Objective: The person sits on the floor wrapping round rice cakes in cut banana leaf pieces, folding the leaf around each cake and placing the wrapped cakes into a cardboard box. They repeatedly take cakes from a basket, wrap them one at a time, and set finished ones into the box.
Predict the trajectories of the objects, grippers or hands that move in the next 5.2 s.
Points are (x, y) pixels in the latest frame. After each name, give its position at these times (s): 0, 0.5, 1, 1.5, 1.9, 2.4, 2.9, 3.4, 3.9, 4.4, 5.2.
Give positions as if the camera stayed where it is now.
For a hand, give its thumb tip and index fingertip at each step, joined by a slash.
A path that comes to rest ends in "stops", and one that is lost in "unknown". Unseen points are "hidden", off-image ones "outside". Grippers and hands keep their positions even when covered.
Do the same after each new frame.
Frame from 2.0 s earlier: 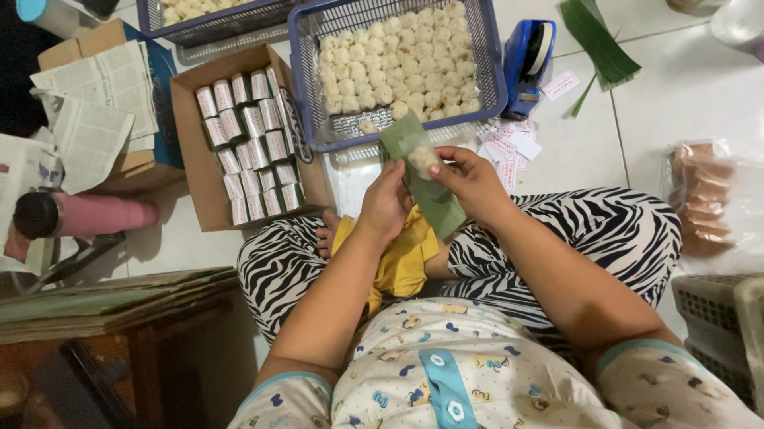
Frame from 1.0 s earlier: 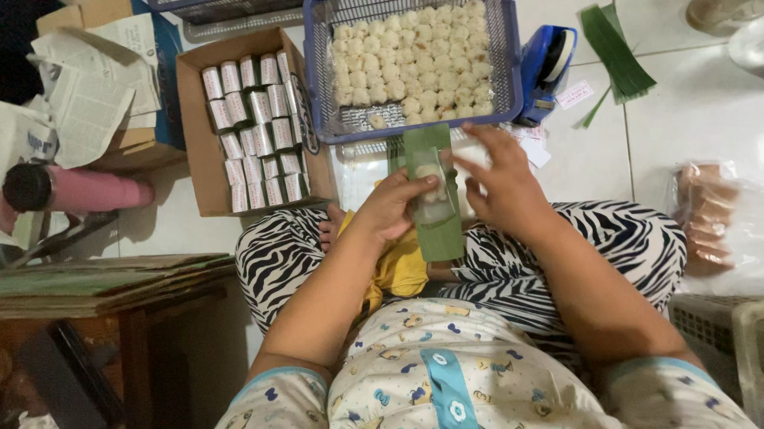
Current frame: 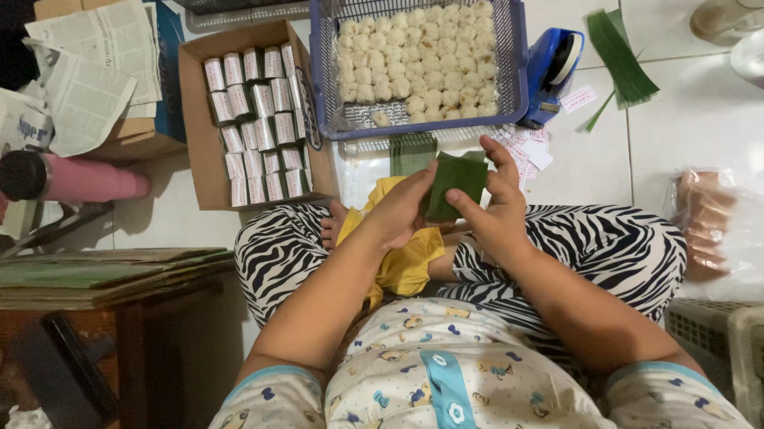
green banana leaf piece: (456, 187) (453, 191) (451, 195) (443, 182) (436, 185) (449, 175) (453, 167) (440, 179) (439, 177) (435, 181) (415, 185)
clear plastic wrapper sheet: hidden hidden hidden hidden hidden hidden (367, 164) (411, 168) (437, 178) (435, 181) (415, 185)
left hand: (443, 179)/(460, 179) (450, 194)/(455, 185) (446, 195)/(449, 185) (428, 180)/(437, 170) (412, 184)/(428, 163) (393, 160)/(391, 157) (373, 160)/(348, 156) (402, 169)/(407, 150) (437, 183)/(423, 161) (434, 186)/(433, 173) (409, 183)/(401, 165)
right hand: (451, 197)/(456, 175) (466, 190)/(468, 180) (462, 194)/(457, 180) (458, 211)/(445, 187) (447, 212)/(448, 180) (461, 176)/(449, 167) (462, 168)/(451, 159) (451, 177)/(447, 167) (452, 182)/(446, 169) (448, 185)/(440, 174) (508, 163)/(525, 143)

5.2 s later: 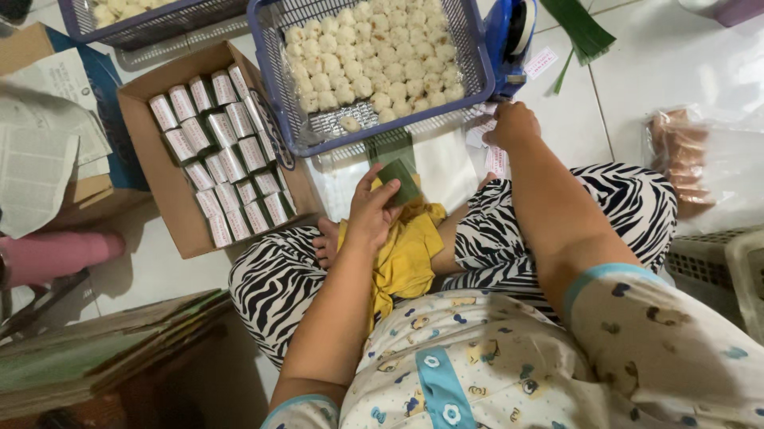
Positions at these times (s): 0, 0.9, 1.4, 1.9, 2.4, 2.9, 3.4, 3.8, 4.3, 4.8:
green banana leaf piece: (399, 184) (396, 179) (397, 179) (396, 177) (399, 180) (416, 199) (413, 196) stops
clear plastic wrapper sheet: (399, 184) (396, 179) (399, 178) (398, 179) (400, 181) (416, 199) (413, 196) stops
white paper label with red print: hidden (422, 164) (410, 180) (402, 181) (401, 183) (419, 200) (413, 195) hidden hidden hidden
left hand: (393, 184)/(381, 166) (393, 183)/(376, 161) (400, 186)/(374, 156) (401, 186)/(371, 155) (399, 187)/(375, 157) (419, 198)/(413, 184) (412, 195)/(408, 182) (401, 186)/(400, 179) (417, 214)/(408, 187) (412, 205)/(403, 184)
right hand: (485, 140)/(496, 118) (432, 164)/(432, 164) (419, 180)/(427, 177) (412, 183)/(417, 179) (418, 181)/(413, 165) (445, 161)/(444, 123) (425, 190)/(421, 178) (432, 221)/(418, 205) (430, 207)/(423, 184) (509, 81)/(506, 68)

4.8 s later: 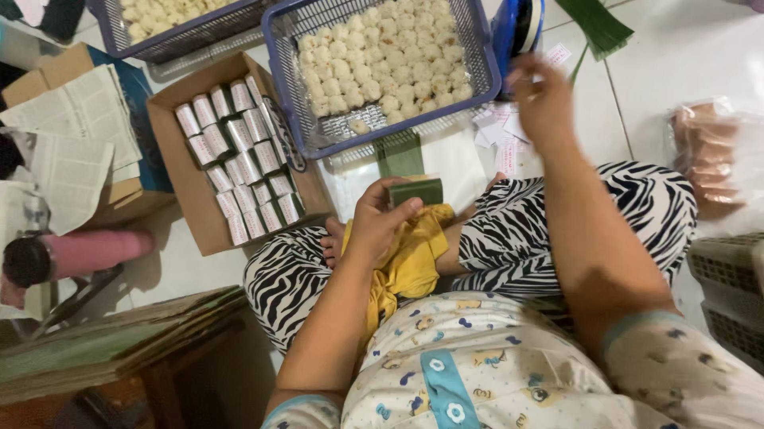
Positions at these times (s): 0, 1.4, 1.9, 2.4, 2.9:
left hand: (414, 205)/(407, 185) (418, 194)/(406, 175) (417, 198)/(403, 177) (408, 209)/(406, 195) (419, 224)/(407, 196)
right hand: (514, 80)/(511, 67) (430, 182)/(432, 131) (447, 170)/(447, 158) (422, 191)/(437, 159) (438, 199)/(424, 175)

